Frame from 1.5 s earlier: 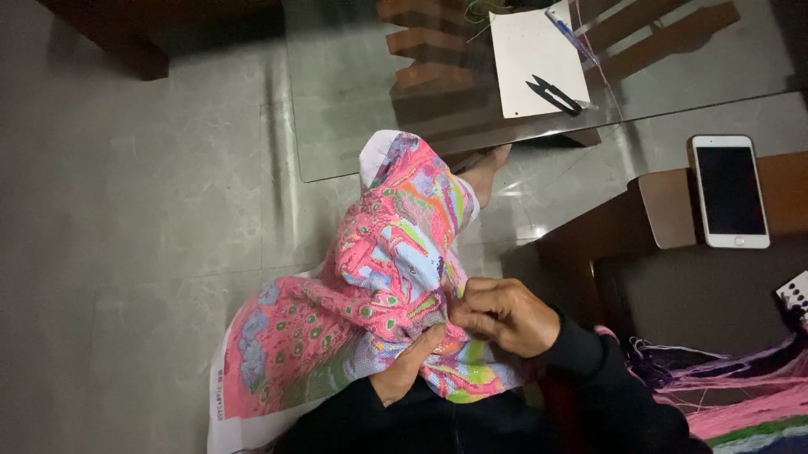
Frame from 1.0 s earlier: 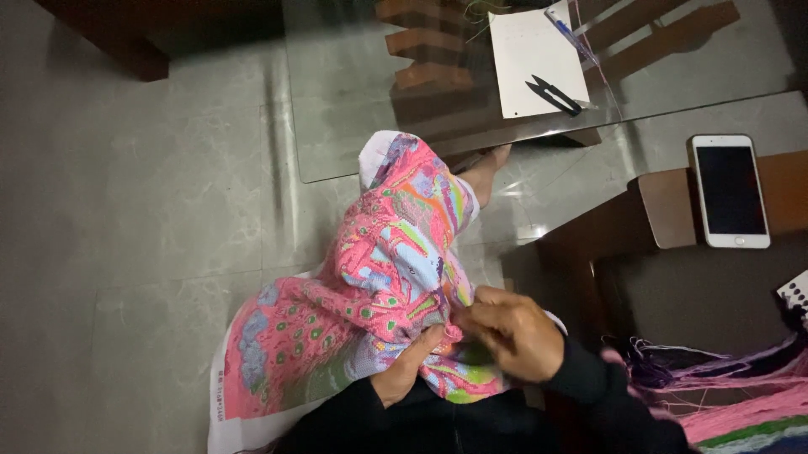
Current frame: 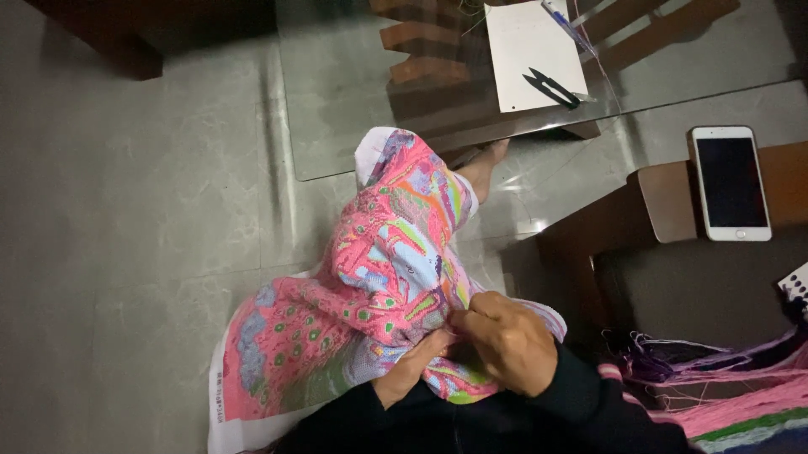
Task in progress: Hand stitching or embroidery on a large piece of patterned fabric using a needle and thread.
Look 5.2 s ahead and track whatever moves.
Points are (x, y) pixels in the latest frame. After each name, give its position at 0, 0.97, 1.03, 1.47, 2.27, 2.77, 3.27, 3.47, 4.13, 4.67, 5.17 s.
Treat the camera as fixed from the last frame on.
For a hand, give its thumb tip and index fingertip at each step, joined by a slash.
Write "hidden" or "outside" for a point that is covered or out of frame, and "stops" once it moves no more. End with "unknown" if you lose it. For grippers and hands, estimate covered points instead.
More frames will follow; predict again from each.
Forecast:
sewing needle with pink thread: (448, 320) (445, 312) (445, 313) (443, 311) (438, 309) (438, 311) (441, 313) (441, 335) (495, 330) (450, 327) (447, 327)
left hand: (449, 334)/(466, 322) (438, 341)/(450, 320) (439, 333)/(449, 313) (435, 330)/(448, 315) (423, 345)/(436, 327) (439, 330)/(447, 308) (454, 337)/(458, 342) (450, 338)/(463, 341) (448, 336)/(460, 321) (437, 324)/(440, 288) (436, 323)/(435, 287)
right hand: (461, 324)/(458, 321) (455, 320)/(452, 322) (453, 329)/(447, 323) (455, 320)/(447, 315) (450, 317)/(445, 322) (447, 319)/(444, 321) (443, 333)/(442, 330) (428, 381)/(425, 371) (531, 299)/(531, 317) (468, 340)/(456, 325) (463, 341)/(454, 326)

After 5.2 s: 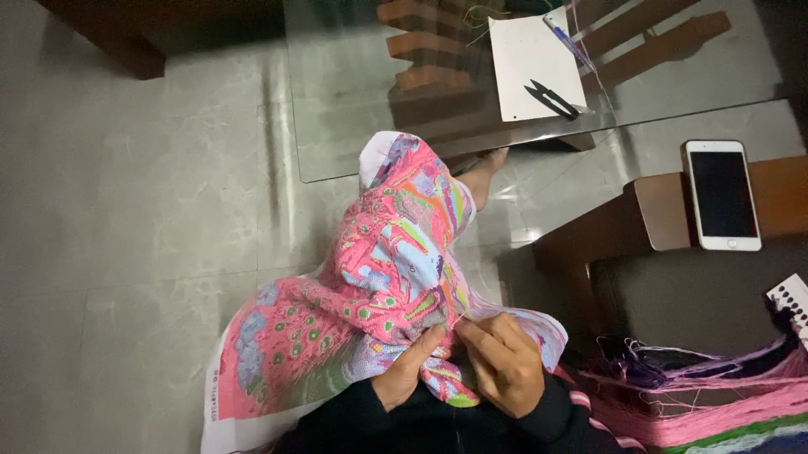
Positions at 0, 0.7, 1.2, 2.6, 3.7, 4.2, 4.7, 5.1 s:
sewing needle with pink thread: (452, 327) (453, 328) (451, 322) (471, 320) (454, 324) (452, 313) stops
left hand: (440, 323)/(438, 289) (443, 324)/(459, 307) (446, 336)/(467, 325) (450, 341)/(466, 327) (447, 345)/(460, 333) (433, 346)/(450, 330) (442, 330)/(450, 307) (443, 325)/(451, 299)
right hand: (467, 341)/(459, 326) (465, 333)/(458, 333) (454, 333)/(460, 325) (494, 332)/(484, 329) (471, 330)/(459, 319) (461, 318)/(460, 319) (456, 316)/(460, 325) (456, 317)/(458, 327)

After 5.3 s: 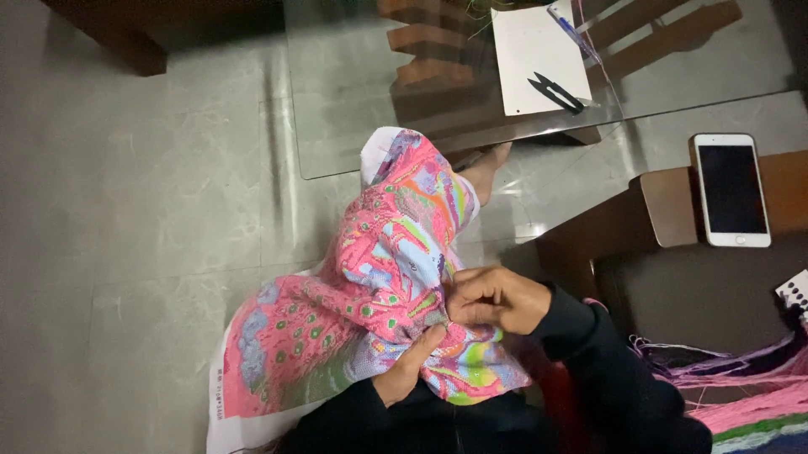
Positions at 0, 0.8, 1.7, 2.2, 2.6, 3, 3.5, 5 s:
sewing needle with pink thread: (446, 311) (445, 311) (448, 317) (463, 315) (446, 313) (446, 311) (448, 314) (458, 369)
left hand: (443, 325)/(457, 302) (447, 326)/(442, 289) (447, 324)/(449, 290) (428, 340)/(443, 321) (435, 334)/(437, 304) (444, 328)/(438, 292) (443, 325)/(445, 292) (454, 334)/(469, 325)
right hand: (456, 316)/(457, 326) (453, 318)/(464, 328) (453, 323)/(463, 328) (476, 312)/(476, 320) (459, 320)/(455, 325) (460, 321)/(453, 327) (462, 322)/(462, 327) (465, 430)/(459, 426)

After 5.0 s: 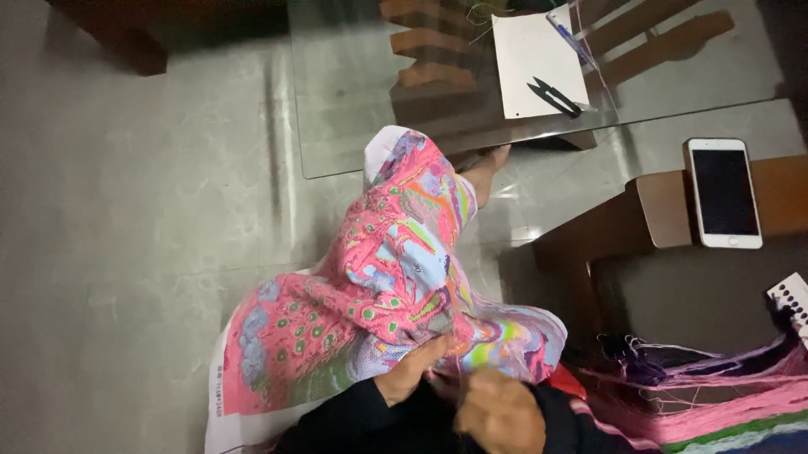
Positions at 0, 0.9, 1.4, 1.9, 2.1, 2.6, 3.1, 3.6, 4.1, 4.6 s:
sewing needle with pink thread: (460, 367) (456, 327) (458, 326) (458, 321) (457, 320) (455, 316) (449, 346) (476, 336) (467, 326) (466, 325)
left hand: (455, 334)/(470, 324) (446, 322)/(449, 288) (448, 322)/(447, 287) (448, 323)/(456, 297) (446, 325)/(454, 294) (455, 333)/(473, 328) (449, 338)/(463, 350) (459, 329)/(478, 321) (459, 331)/(464, 324) (461, 330)/(471, 318)
right hand: (467, 427)/(460, 424) (473, 338)/(464, 327) (474, 337)/(463, 323) (470, 327)/(464, 328) (467, 328)/(460, 330) (464, 333)/(458, 319) (442, 383)/(436, 375) (489, 352)/(482, 351) (478, 337)/(473, 327) (476, 335)/(471, 326)

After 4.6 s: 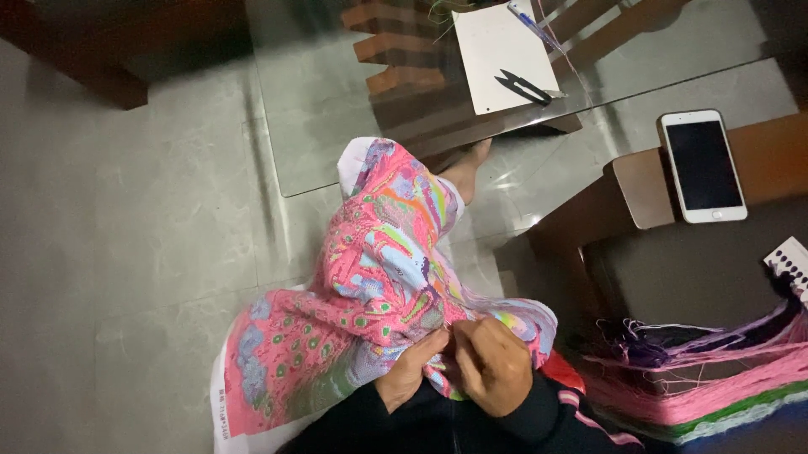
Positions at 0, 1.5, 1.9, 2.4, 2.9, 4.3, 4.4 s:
sewing needle with pink thread: (448, 328) (446, 326) (445, 324) (437, 320) (426, 315) (437, 323) (437, 323)
left hand: (449, 332)/(458, 319) (442, 313)/(449, 310) (443, 313)/(450, 305) (431, 324)/(452, 315) (430, 333)/(441, 308) (430, 327)/(432, 299) (429, 327)/(431, 298)
right hand: (458, 337)/(454, 329) (449, 333)/(454, 333) (451, 330)/(456, 331) (445, 328)/(443, 310) (432, 318)/(436, 318) (455, 334)/(441, 323) (456, 334)/(442, 324)

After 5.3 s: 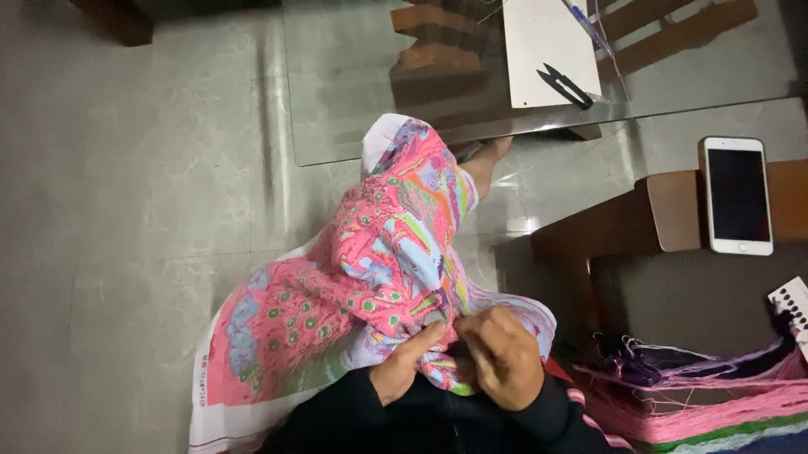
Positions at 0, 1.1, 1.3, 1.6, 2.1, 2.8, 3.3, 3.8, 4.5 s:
sewing needle with pink thread: (454, 322) (448, 324) (446, 323) (442, 313) (447, 350) (454, 326) stops
left hand: (442, 320)/(449, 291) (444, 327)/(464, 322) (453, 335)/(470, 320) (451, 334)/(458, 316) (455, 326)/(470, 335) (446, 334)/(463, 325) (442, 334)/(457, 322) (444, 328)/(457, 324) (444, 317)/(461, 309)
right hand: (468, 331)/(458, 329) (451, 332)/(461, 332) (451, 333)/(451, 323) (433, 345)/(439, 317) (441, 384)/(434, 387) (468, 340)/(460, 324) (465, 345)/(457, 325) stops

